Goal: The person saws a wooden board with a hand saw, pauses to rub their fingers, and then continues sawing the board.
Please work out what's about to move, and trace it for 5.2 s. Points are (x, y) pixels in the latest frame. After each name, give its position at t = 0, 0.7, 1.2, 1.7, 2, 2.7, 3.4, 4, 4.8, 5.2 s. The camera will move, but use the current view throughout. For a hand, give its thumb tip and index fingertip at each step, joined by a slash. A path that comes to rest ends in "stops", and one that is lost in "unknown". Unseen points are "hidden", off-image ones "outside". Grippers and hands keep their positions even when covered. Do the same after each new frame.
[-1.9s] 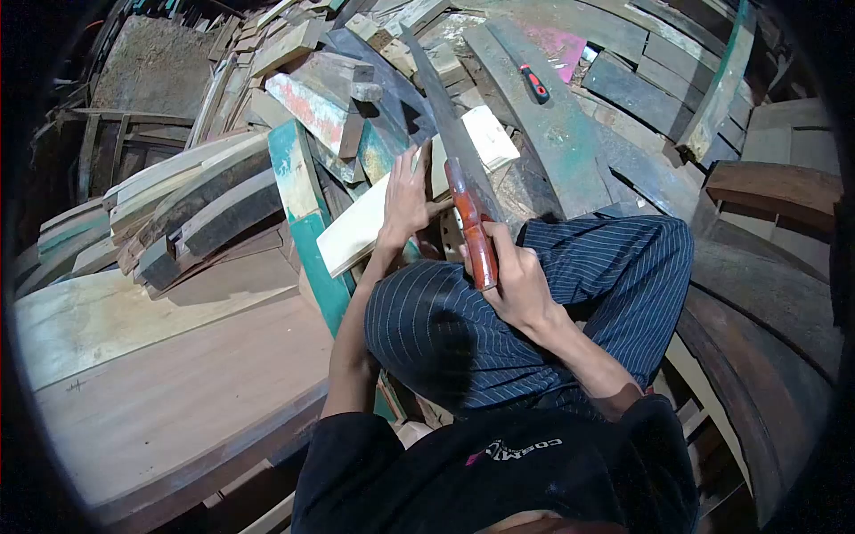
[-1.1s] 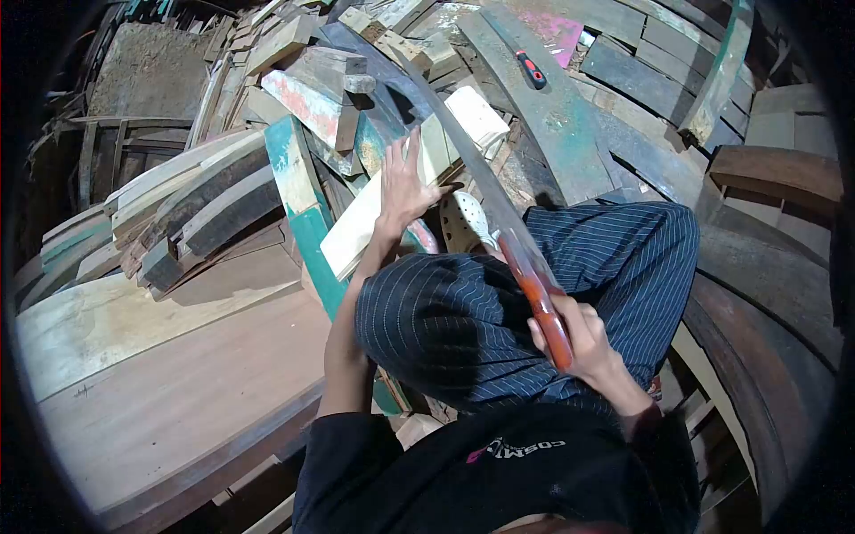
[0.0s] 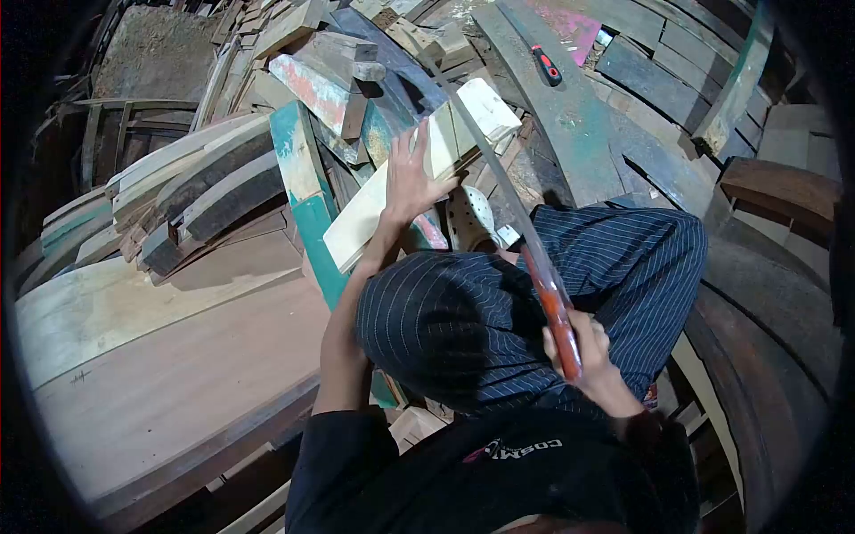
hand saw with red-brown handle: (512, 203) (532, 226) (504, 188) (479, 169) (476, 158) (470, 146) (473, 152) stops
right hand: (542, 326)/(558, 309) (559, 371)/(576, 358) (527, 300)/(539, 287) (523, 325)/(534, 307) (527, 316)/(535, 289) (529, 315)/(534, 287) (531, 315)/(533, 287) (527, 316)/(529, 291) (538, 315)/(532, 287) (538, 311)/(533, 286)

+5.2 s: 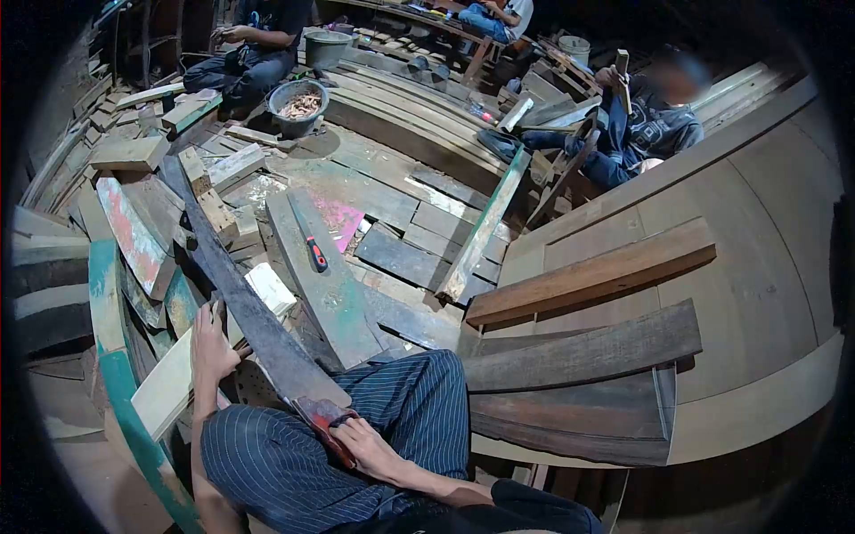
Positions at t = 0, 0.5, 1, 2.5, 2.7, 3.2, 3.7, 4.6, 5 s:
hand saw with red-brown handle: (262, 331) (287, 328) (367, 274) (342, 298) stops
right hand: (341, 450)/(330, 429) (352, 420)/(359, 405) (406, 382)/(416, 371) (657, 347)/(695, 297) unknown

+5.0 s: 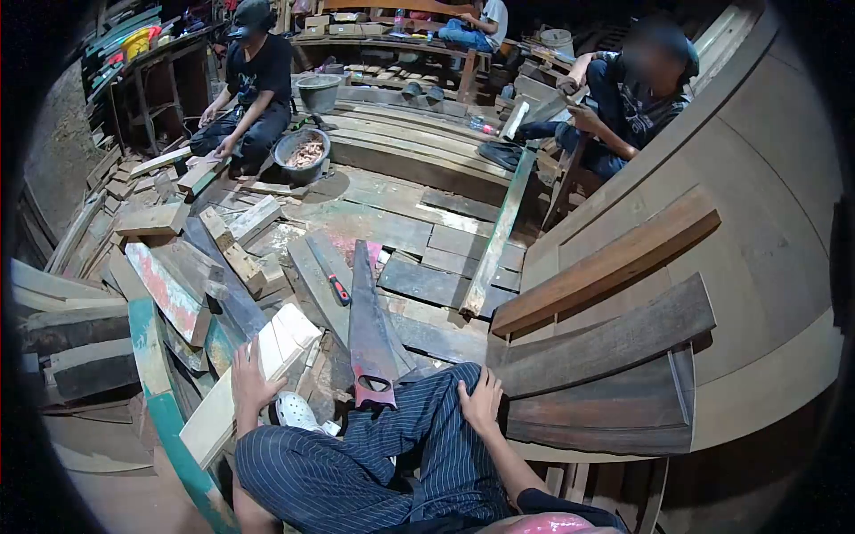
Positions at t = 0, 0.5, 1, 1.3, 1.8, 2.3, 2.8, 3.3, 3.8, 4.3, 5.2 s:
hand saw with red-brown handle: (367, 326) (367, 326) (367, 326) (367, 326) (367, 327) (394, 307) (311, 355) (312, 373) (299, 353) (340, 394) (295, 342)
right hand: (462, 383)/(484, 367) (379, 431)/(379, 412) (388, 415)/(383, 394) (386, 423)/(378, 401) (369, 401)/(363, 382) (414, 370)/(424, 376) (356, 424)/(366, 421) (358, 458)/(367, 445) (340, 423)/(343, 401) (408, 476)/(414, 458) (328, 407)/(333, 397)

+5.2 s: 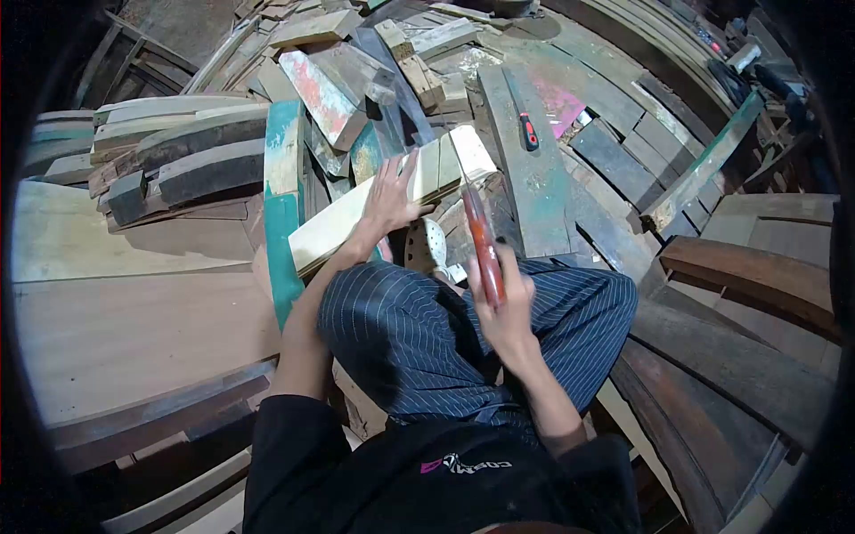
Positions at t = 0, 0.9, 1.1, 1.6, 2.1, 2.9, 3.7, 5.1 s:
hand saw with red-brown handle: (461, 171) (465, 201) (481, 268) (477, 224) (459, 152) (482, 215) (496, 270) (463, 160)
right hand: (472, 265)/(483, 255) (465, 303)/(480, 287) (493, 414)/(506, 403) (476, 335)/(491, 320) (461, 237)/(475, 223) (478, 331)/(492, 316) (513, 421)/(526, 412) (462, 231)/(474, 217)

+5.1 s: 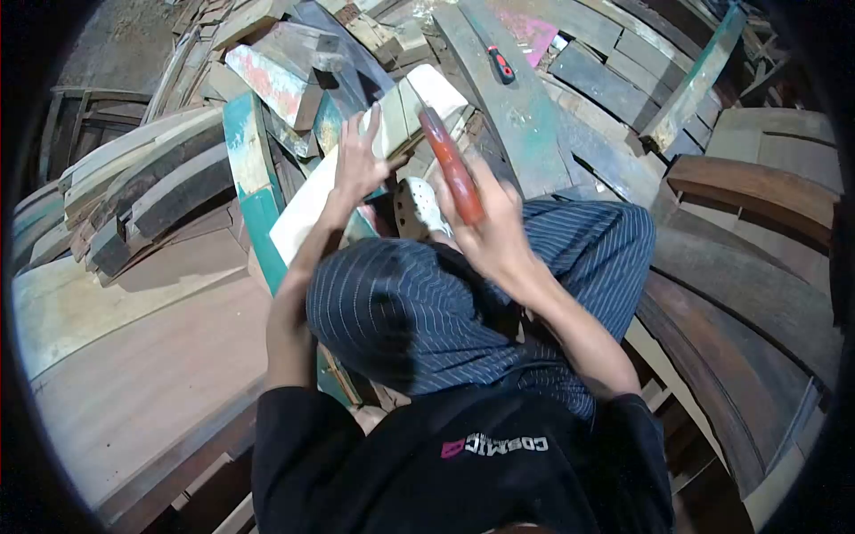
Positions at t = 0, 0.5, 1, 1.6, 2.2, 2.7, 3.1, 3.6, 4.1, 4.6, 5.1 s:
hand saw with red-brown handle: (422, 107) (457, 162) (494, 220) (483, 224) (463, 188) (438, 132) (418, 108) (469, 176) (482, 217) (452, 161) (480, 181)
pale wooden board with saw cuts: (365, 163) (365, 163) (365, 163) (365, 163) (365, 163) (365, 163) (365, 163) (365, 163) (365, 163) (365, 163) (365, 137)
left hand: (405, 159)/(377, 103) (403, 160)/(376, 104) (401, 161)/(375, 106) (402, 162)/(378, 104) (402, 157)/(375, 101) (404, 152)/(378, 97) (402, 154)/(375, 101) (402, 157)/(375, 103) (400, 157)/(374, 104) (401, 153)/(372, 101) (368, 145)/(322, 105)
right hand: (441, 190)/(451, 170) (494, 282)/(505, 257) (534, 372)/(547, 351) (512, 381)/(530, 363) (495, 333)/(509, 320) (465, 242)/(479, 219) (442, 200)/(453, 169) (513, 310)/(521, 291) (518, 371)/(531, 352) (490, 283)/(501, 261) (546, 360)/(568, 332)

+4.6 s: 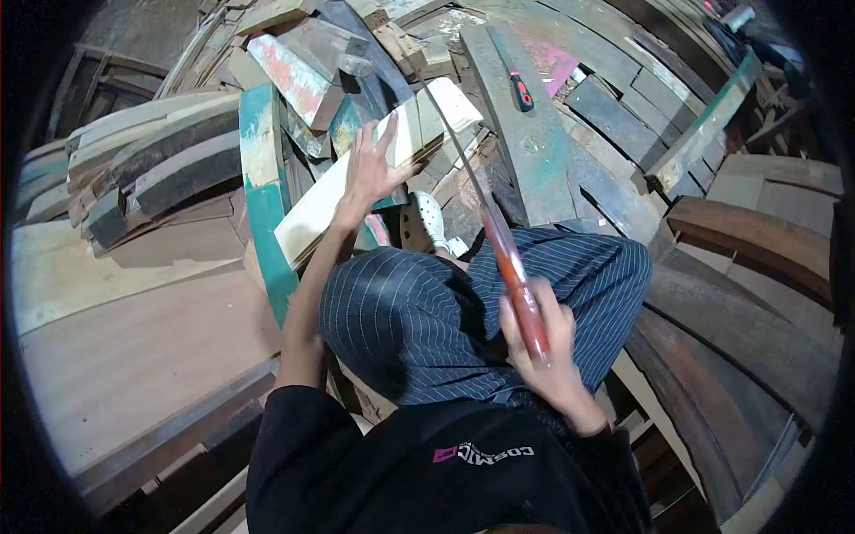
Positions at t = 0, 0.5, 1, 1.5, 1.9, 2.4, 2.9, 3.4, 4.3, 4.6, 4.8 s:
hand saw with red-brown handle: (474, 184) (508, 210) (527, 227) (498, 245) (508, 226) (479, 153) (434, 125) (758, 177) stops
pale wooden board with saw cuts: (375, 171) (384, 147) (362, 171) stops
left hand: (416, 167)/(395, 112) (389, 156)/(348, 109) (356, 459)/(339, 409) (507, 501)/(563, 484) (498, 481)/(528, 439) (498, 466)/(566, 425) outside/(737, 2) (617, 78)/(732, 92) (682, 129)/(725, 124) (654, 122)/(722, 114) (638, 115)/(717, 112)
right hand: (497, 306)/(510, 286) (549, 383)/(573, 358) (540, 369)/(555, 354) (540, 380)/(553, 358) (562, 357)/(576, 339) (590, 255)/(585, 237) (581, 158)/(587, 130) (788, 279)/(793, 177) (819, 273)/(780, 249) (814, 306)/(795, 240) (800, 309)/(795, 235)

